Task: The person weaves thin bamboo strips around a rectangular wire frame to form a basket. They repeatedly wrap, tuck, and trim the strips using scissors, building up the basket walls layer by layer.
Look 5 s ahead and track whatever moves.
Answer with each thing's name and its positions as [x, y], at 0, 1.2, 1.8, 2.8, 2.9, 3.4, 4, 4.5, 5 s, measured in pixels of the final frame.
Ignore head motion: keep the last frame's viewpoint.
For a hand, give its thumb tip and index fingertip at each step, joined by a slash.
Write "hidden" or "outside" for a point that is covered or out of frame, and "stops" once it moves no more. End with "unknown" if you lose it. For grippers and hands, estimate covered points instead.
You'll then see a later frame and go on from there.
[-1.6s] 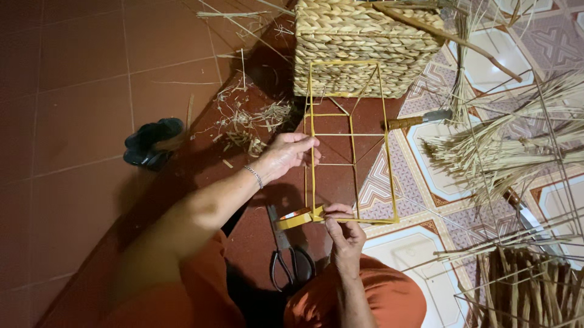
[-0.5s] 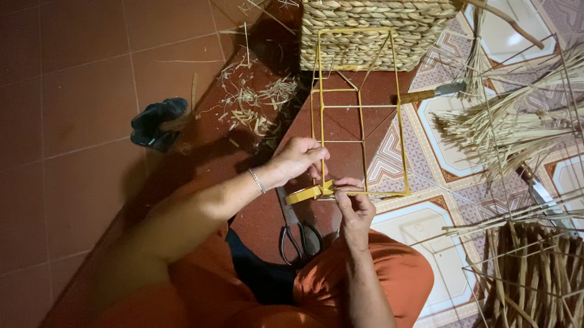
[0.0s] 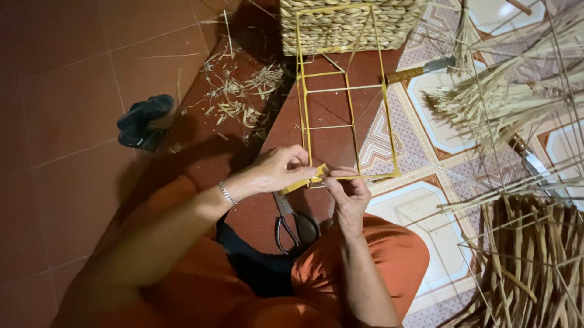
roll of yellow tape: [297, 184] [270, 184] [270, 182] [272, 176] [272, 177] [276, 173] [277, 170] stops
left hand: [314, 173]/[305, 168] [313, 185]/[311, 180] [309, 184]/[315, 170] [308, 174]/[315, 171] [311, 178]/[316, 172] [311, 182]/[320, 173] [311, 180]/[329, 167] [323, 176]/[324, 173] [307, 172]/[309, 150]
right hand: [329, 181]/[335, 174] [353, 177]/[351, 169] [378, 171]/[372, 176] [396, 156]/[405, 166] [396, 154]/[412, 166] [386, 137]/[406, 129] [394, 82]/[391, 78] [424, 90]/[419, 96] [299, 223]/[307, 211]

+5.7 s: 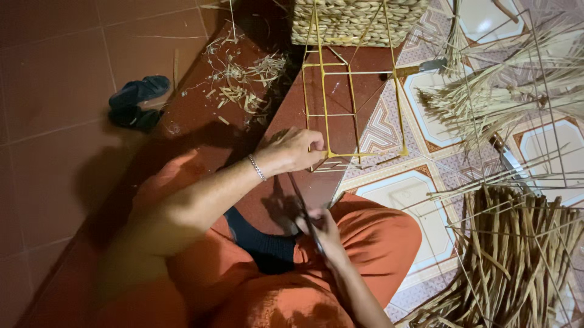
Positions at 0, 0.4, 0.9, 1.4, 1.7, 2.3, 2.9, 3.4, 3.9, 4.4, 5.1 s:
yellow-taped rectangular wire frame: [354, 80] [354, 80] [354, 80] [354, 80] [354, 80] [354, 80] [356, 76] [366, 96] [389, 121] [421, 92] [437, 102]
roll of yellow tape: [285, 142] [282, 142] [287, 145] [286, 150] [286, 173] [298, 165] [277, 134] [259, 115] [235, 89] [246, 103] [273, 119]
black-handled scissors: [306, 214] [340, 226] [336, 206] [328, 201] [301, 204] [282, 200] [286, 195] stops
left hand: [320, 154]/[314, 155] [321, 152]/[313, 154] [318, 155]/[316, 156] [312, 159]/[308, 161] [313, 169]/[307, 165] [328, 167]/[324, 163] [303, 115]/[300, 116] [283, 91]/[278, 88] [241, 54]/[240, 54] [259, 71]/[257, 73] [294, 93]/[292, 95]
right hand: [301, 223]/[310, 221] [350, 246]/[343, 223] [346, 216]/[336, 204] [325, 218]/[324, 205] [292, 211]/[305, 188] [284, 210]/[289, 187] [327, 155]/[345, 143] [341, 150]/[340, 151] [479, 107]/[462, 98] [532, 81]/[509, 63] [451, 131]/[464, 109]

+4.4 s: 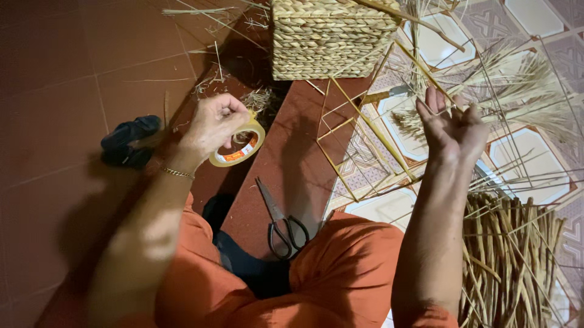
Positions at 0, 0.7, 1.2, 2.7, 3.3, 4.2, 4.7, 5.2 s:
yellow-taped rectangular wire frame: [388, 123] [399, 131] [389, 142] [387, 143] [387, 143] [388, 141] [383, 141] [380, 139]
roll of yellow tape: [236, 142] [261, 155] [295, 168] [317, 159] [322, 126] [315, 135] [311, 140] [312, 144]
left hand: [247, 115]/[245, 116] [278, 131]/[277, 133] [318, 146]/[316, 146] [320, 146]/[323, 136] [356, 120]/[342, 121] [351, 123]/[353, 125] [353, 118]/[350, 118] [356, 120]/[351, 123]
right hand: [473, 109]/[453, 96] [414, 154]/[421, 135] [374, 173]/[381, 145] [412, 132]/[417, 136] [407, 118]/[415, 116] [406, 111]/[420, 103] [397, 119]/[392, 116] [387, 121]/[390, 113]

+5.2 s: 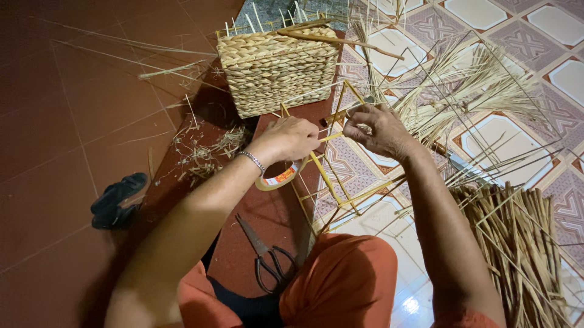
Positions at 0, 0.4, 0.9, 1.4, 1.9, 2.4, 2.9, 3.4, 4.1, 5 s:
roll of yellow tape: [280, 171] hidden hidden hidden hidden [278, 172] [287, 173] [296, 174] stops
black-handled scissors: [266, 255] [266, 255] [266, 255] [266, 255] [266, 255] [266, 255] [266, 255] [259, 255] [274, 256] [284, 261]
left hand: [314, 142]/[312, 145] [307, 150]/[309, 145] [304, 150]/[309, 147] [296, 150]/[307, 139] [297, 153]/[310, 144] [319, 146]/[309, 155] [321, 140]/[317, 148] [306, 155]/[303, 147] [313, 154]/[311, 153] [312, 156]/[310, 155]
right hand: [346, 137]/[350, 129] [346, 133]/[350, 129] [324, 145]/[320, 137] [372, 119]/[372, 117] [357, 130]/[356, 122] [366, 135]/[359, 129] [358, 137]/[360, 114] [269, 272]/[272, 260] [274, 273]/[271, 263] [281, 271]/[289, 255]

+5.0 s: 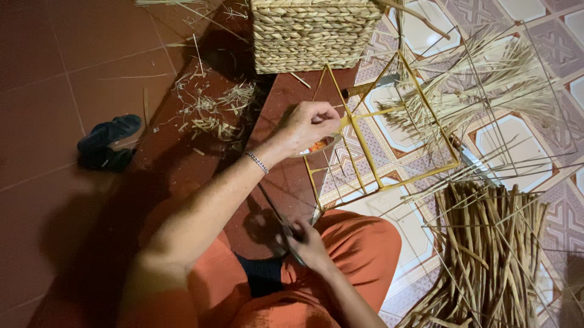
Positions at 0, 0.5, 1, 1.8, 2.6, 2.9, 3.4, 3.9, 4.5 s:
yellow-taped rectangular wire frame: [380, 131] [380, 131] [380, 131] [380, 131] [380, 131] [380, 131] [380, 131] [379, 133] [357, 123]
roll of yellow tape: [315, 143] [317, 142] [322, 141] [329, 139] [306, 162] [327, 159] [300, 156] [286, 125] hidden
black-handled scissors: [284, 228] [410, 272] [389, 199] [376, 179] [398, 230] [392, 257] [329, 272] [266, 220] [282, 223]
left hand: [339, 123]/[336, 123] [340, 123]/[336, 123] [340, 125]/[337, 125] [341, 126]/[337, 128] [334, 142]/[331, 143] [340, 124]/[343, 126] [337, 142]/[328, 140] [327, 127]/[322, 127] [349, 152]/[347, 152]
right hand: [279, 237]/[287, 222] [414, 303]/[414, 267] [379, 219]/[400, 185] [367, 194]/[382, 160] [388, 230]/[398, 203] [383, 270]/[399, 246] [327, 294]/[340, 266] [275, 239]/[272, 212] [292, 208]/[296, 197]

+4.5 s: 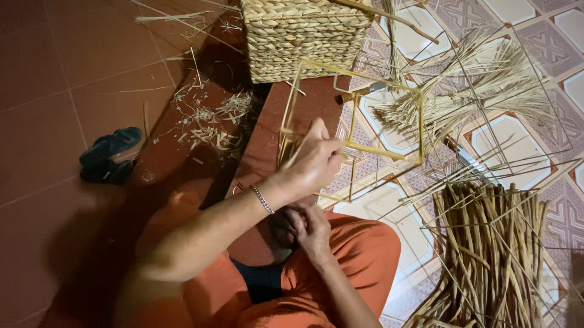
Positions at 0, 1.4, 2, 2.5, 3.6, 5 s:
yellow-taped rectangular wire frame: [350, 129] [359, 127] [348, 127] [355, 117] stops
roll of yellow tape: hidden [271, 191] hidden hidden [341, 195] [261, 160]
left hand: [344, 157]/[342, 157] [300, 167]/[302, 164] [337, 195]/[343, 189] [349, 209]/[350, 204] [351, 200]/[358, 185] [305, 157]/[301, 145]
right hand: [293, 215]/[297, 204] [396, 162]/[379, 178] [399, 184]/[397, 178] [365, 204]/[368, 204] [393, 172]/[397, 174] [393, 173]/[398, 170]

